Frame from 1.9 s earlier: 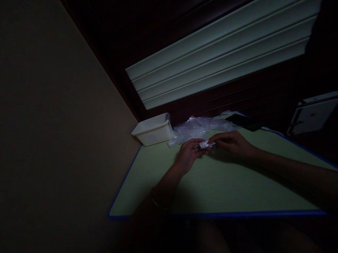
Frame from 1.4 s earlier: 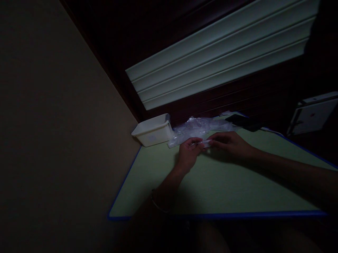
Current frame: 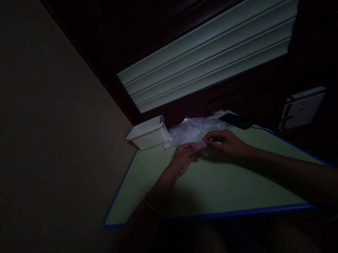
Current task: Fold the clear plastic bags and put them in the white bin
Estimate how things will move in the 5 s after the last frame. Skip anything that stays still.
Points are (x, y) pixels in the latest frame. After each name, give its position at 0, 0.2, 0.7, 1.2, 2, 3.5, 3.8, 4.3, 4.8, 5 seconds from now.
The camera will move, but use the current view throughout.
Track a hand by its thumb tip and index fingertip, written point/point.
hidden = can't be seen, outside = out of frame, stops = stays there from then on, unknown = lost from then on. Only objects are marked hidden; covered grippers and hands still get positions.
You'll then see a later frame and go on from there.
right hand: (205, 143)/(203, 145) (207, 144)/(206, 146) (206, 143)/(208, 147) (204, 144)/(204, 144) (207, 134)/(208, 138) (206, 136)/(208, 141) (205, 134)/(206, 140) (204, 136)/(206, 140) (204, 137)/(205, 142) (205, 135)/(207, 140)

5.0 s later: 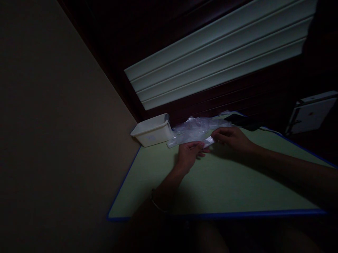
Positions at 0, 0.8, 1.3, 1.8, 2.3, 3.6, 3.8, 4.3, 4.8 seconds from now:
small folded clear plastic bag: (208, 142) (206, 145) (208, 149) (209, 144) (206, 142) (150, 125) (152, 129) hidden hidden
left hand: (204, 142)/(206, 144) (200, 140)/(204, 139) (208, 146)/(214, 151) (204, 143)/(211, 152) (206, 144)/(205, 142) (152, 124)/(151, 126) (154, 125)/(153, 125) unknown
right hand: (212, 134)/(213, 139) (210, 139)/(212, 144) (210, 143)/(212, 149) (212, 138)/(215, 143) (211, 137)/(211, 142) (210, 142)/(211, 149) (211, 143)/(212, 151) (210, 145)/(214, 154) (211, 146)/(214, 154)

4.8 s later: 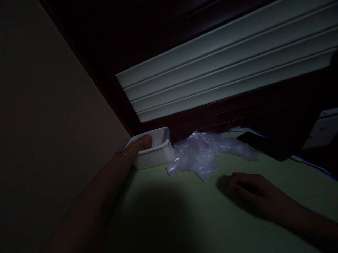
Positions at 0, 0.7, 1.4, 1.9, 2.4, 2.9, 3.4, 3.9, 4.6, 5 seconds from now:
clear plastic bag: hidden hidden hidden (198, 142) (211, 162) (222, 167) (224, 168) (229, 189) (226, 182) (221, 182)
left hand: (154, 150)/(153, 147) (150, 144)/(151, 144) (195, 149)/(193, 151) (194, 138)/(194, 137) (198, 155)/(202, 162) (213, 160)/(214, 162) (216, 163)/(211, 167) (215, 163)/(210, 168) (212, 164)/(201, 153) (203, 159)/(202, 157)
right hand: (229, 185)/(233, 196) (228, 184)/(230, 195) (226, 179)/(227, 188) (227, 168)/(226, 176) (225, 163)/(222, 163) (229, 155)/(222, 160) (230, 160)/(219, 152) (226, 168)/(219, 165) (233, 153)/(232, 162) (230, 155)/(232, 164)

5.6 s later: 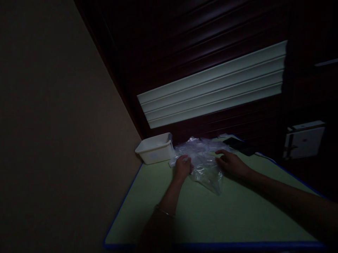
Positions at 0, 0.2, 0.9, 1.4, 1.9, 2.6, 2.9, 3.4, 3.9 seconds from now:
clear plastic bag: (206, 172) (204, 172) (205, 171) (205, 174) (209, 178) (210, 181) (216, 189) (216, 188) (212, 191)
left hand: (191, 157)/(189, 156) (190, 156)/(187, 155) (195, 171)/(188, 155) (191, 159)/(188, 147) (205, 176)/(211, 168) (199, 176)/(205, 176) (202, 177)/(203, 182) (219, 191)/(213, 179) (227, 217)/(210, 185)

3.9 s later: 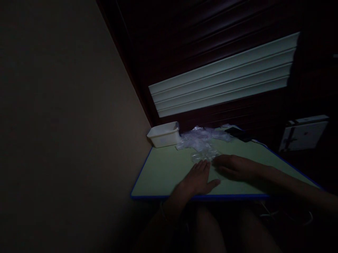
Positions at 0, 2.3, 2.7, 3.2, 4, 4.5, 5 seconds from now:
clear plastic bag: (211, 166) (210, 165) (208, 166) (205, 167) (203, 165) (208, 170) (212, 167)
left hand: (221, 182)/(210, 163) (223, 189)/(215, 172) (219, 183)/(211, 167) (199, 165)/(192, 157) (193, 150)/(185, 150) (209, 158)/(206, 155) (213, 164)/(208, 155)
right hand: (220, 169)/(213, 168) (208, 158)/(204, 154) (211, 166)/(207, 159) (211, 165)/(207, 158) (211, 165)/(208, 158) (211, 165)/(207, 158) (214, 164)/(208, 156)

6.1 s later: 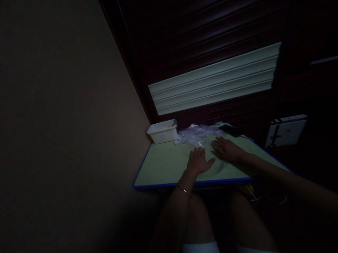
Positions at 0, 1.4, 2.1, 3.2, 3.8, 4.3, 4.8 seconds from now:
left hand: (215, 159)/(204, 149) (214, 158)/(204, 149) (215, 160)/(205, 150) (215, 159)/(205, 149) (211, 162)/(205, 149) (199, 150)/(195, 144) (184, 152)/(184, 153)
right hand: (216, 151)/(213, 143) (227, 150)/(222, 139) (212, 144)/(209, 138) (221, 144)/(218, 135) (206, 158)/(204, 151) (211, 157)/(207, 150) (210, 157)/(207, 150)

